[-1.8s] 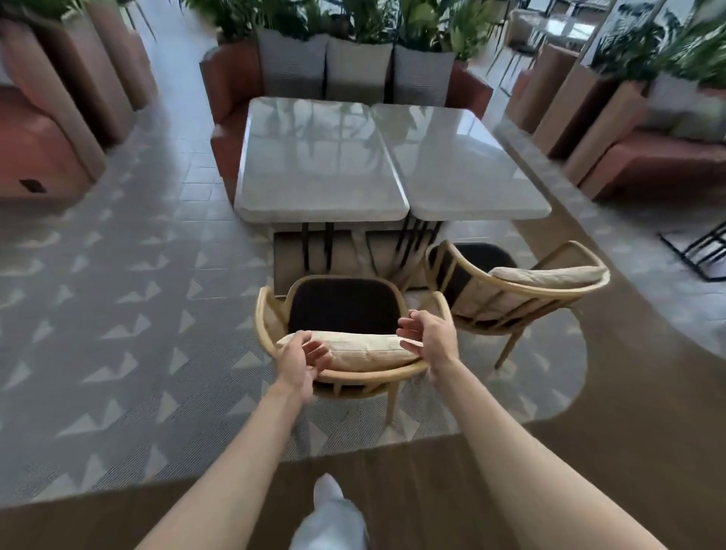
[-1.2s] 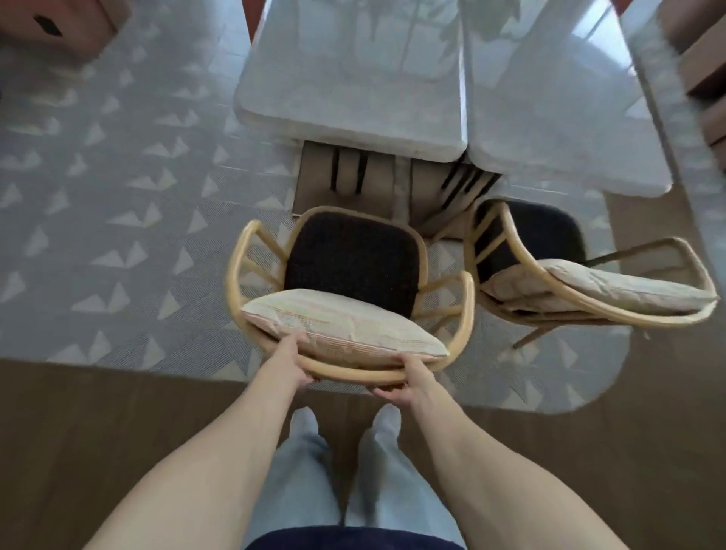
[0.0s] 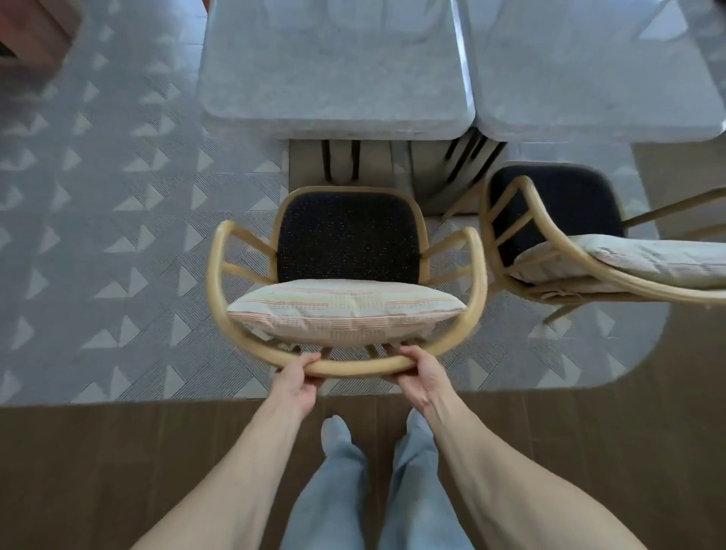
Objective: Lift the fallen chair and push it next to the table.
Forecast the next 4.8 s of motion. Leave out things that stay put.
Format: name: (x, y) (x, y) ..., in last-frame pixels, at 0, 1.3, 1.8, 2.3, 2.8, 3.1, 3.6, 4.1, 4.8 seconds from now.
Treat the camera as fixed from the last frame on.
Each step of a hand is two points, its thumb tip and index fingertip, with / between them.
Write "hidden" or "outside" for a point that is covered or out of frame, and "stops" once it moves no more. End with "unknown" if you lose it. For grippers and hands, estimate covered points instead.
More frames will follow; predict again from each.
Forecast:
wooden armchair with cushion: (347, 284) (321, 266) stops
wooden armchair with cushion: (590, 247) (590, 247) (590, 247) (590, 247) (588, 238) (580, 241) (559, 247) (536, 246) (540, 254)
left hand: (324, 359)/(315, 355) (426, 308)/(439, 318) outside (717, 231)/(703, 231) (674, 275)/(636, 282) (653, 280)/(621, 288) (608, 294)/(599, 296) (579, 298)/(569, 299) (591, 310)/(568, 310)
right hand: (390, 355)/(395, 346) (469, 300)/(458, 304) outside outside outside/(717, 289) (710, 292)/(698, 297) (681, 305)/(664, 307) (652, 302)/(643, 302) (664, 318)/(648, 317)

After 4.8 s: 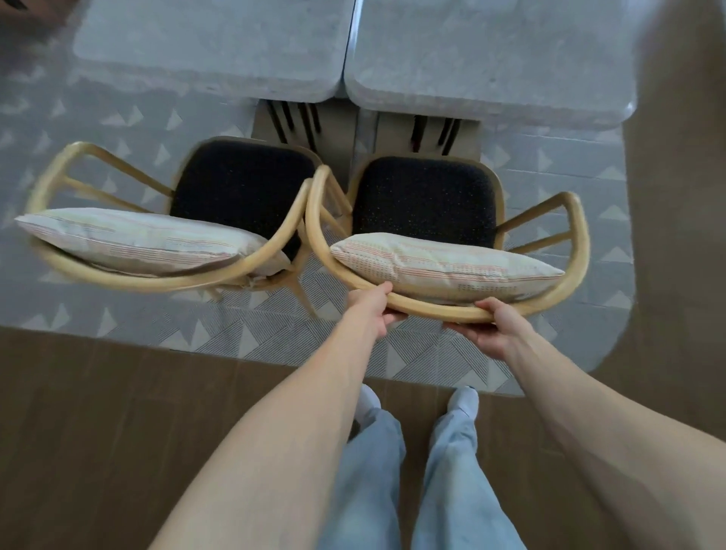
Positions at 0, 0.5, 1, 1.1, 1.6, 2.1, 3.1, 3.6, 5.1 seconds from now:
left hand: (394, 289)/(384, 289) (395, 298)/(383, 297) (349, 272)/(338, 272) (356, 250)/(351, 241) outside unknown
right hand: (472, 309)/(472, 308) (472, 318)/(473, 316) (522, 307)/(523, 311) (550, 287)/(562, 283) outside unknown

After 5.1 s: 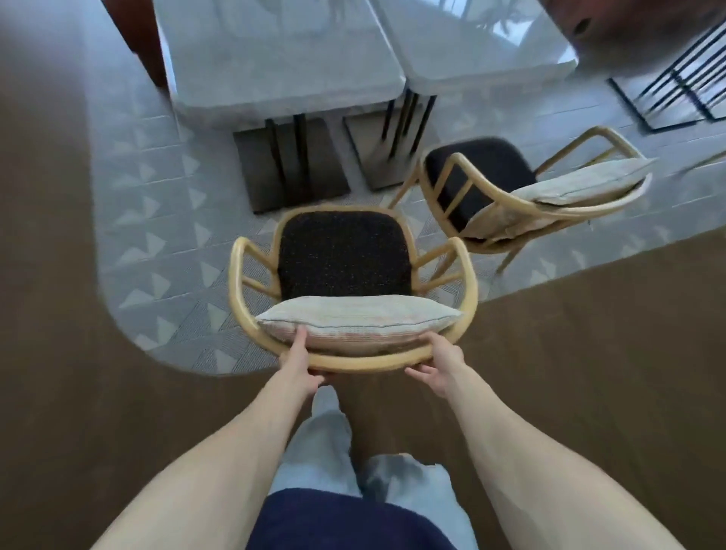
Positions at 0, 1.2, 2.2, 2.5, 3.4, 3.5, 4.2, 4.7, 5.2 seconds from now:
wooden armchair with cushion: (352, 293) (340, 249) (337, 222) (336, 221) (327, 213) stops
left hand: (309, 322)/(303, 346) (335, 295)/(329, 294) (347, 253)/(344, 254) (348, 251)/(343, 253) (435, 200)/(440, 210) (481, 177)/(488, 184) (615, 131)/(614, 138) (583, 165)/(589, 166) (602, 203)/(592, 210)
right hand: (418, 340)/(428, 342) (400, 282)/(403, 269) (406, 235)/(402, 232) (406, 235)/(402, 232) (467, 187)/(457, 187) (512, 169)/(503, 165) (702, 134)/(689, 130) (670, 151)/(668, 152) (644, 198)/(634, 202)

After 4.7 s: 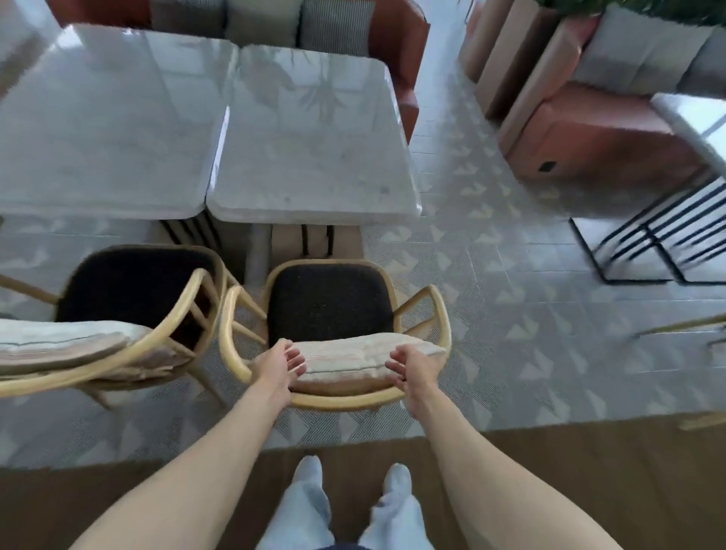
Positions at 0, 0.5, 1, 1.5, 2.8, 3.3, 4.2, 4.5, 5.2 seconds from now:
wooden armchair with cushion: (335, 335) (340, 335) (340, 335) (331, 335) (311, 318) (308, 323) hidden hidden hidden
left hand: (289, 347)/(293, 349) (323, 396)/(317, 400) (312, 389)/(296, 392) (294, 392)/(267, 383) (277, 366)/(259, 362) (279, 306)/(287, 304) outside outside outside
right hand: (400, 353)/(395, 353) (397, 397)/(400, 395) (370, 389)/(371, 385) (359, 389)/(363, 383) (341, 367)/(348, 366) (383, 340)/(391, 336) unknown

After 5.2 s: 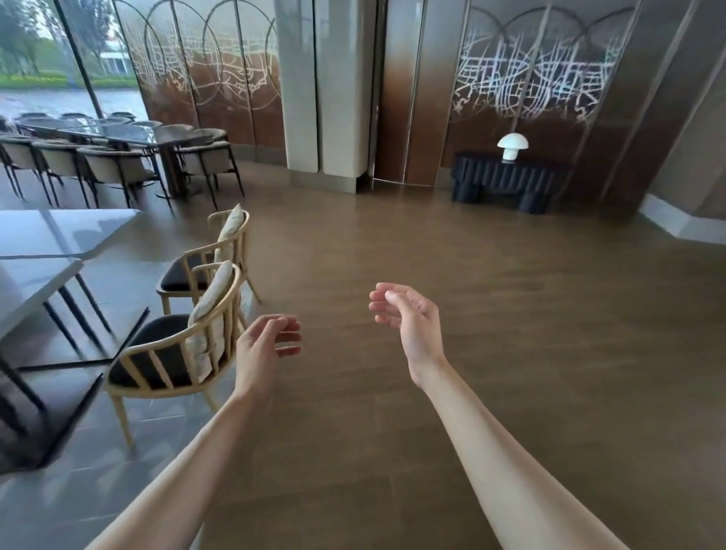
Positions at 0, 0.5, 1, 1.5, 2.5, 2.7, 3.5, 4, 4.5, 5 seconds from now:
wooden armchair with cushion: (181, 346) (181, 346) (181, 346) (181, 346) (193, 359) (195, 357) (147, 349) (120, 351) (118, 347) (117, 335)
left hand: (280, 321)/(294, 323) (238, 253)/(247, 252) (190, 244)/(198, 243) (166, 278)/(171, 278) (216, 310)/(217, 319) (219, 312)/(217, 322) (173, 301)/(172, 312) (146, 302)/(146, 314) (145, 301)/(144, 311) (147, 294)/(147, 303)
right hand: (390, 298)/(375, 292) (303, 225)/(293, 225) (238, 214)/(233, 216) (207, 243)/(207, 244) (230, 288)/(234, 294) (232, 291)/(233, 295) (186, 283)/(185, 283) (161, 282)/(161, 286) (160, 281)/(162, 286) (167, 268)/(172, 273)

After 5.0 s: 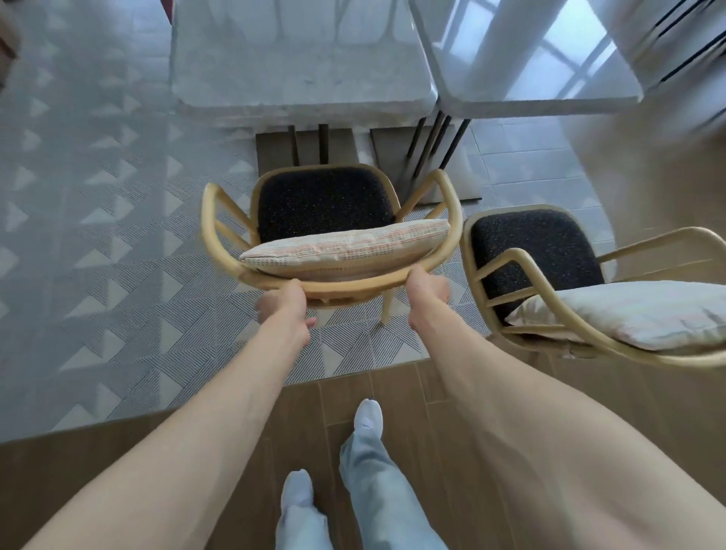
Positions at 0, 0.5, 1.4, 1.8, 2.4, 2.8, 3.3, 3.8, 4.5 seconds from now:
wooden armchair with cushion: (331, 232) (348, 242) stops
wooden armchair with cushion: (573, 289) (573, 289) (573, 289) (573, 289) (573, 289) (581, 288) (564, 289) (565, 287) (538, 259)
left hand: (299, 290)/(293, 292) (489, 205)/(508, 207) outside outside outside (721, 356)/(699, 368) (688, 349)/(667, 352) (662, 352)/(624, 346) (611, 312)/(588, 302)
right hand: (415, 273)/(418, 282) (621, 256)/(598, 244) outside outside outside outside outside/(715, 329) (718, 328)/(702, 321) (666, 296)/(670, 287)

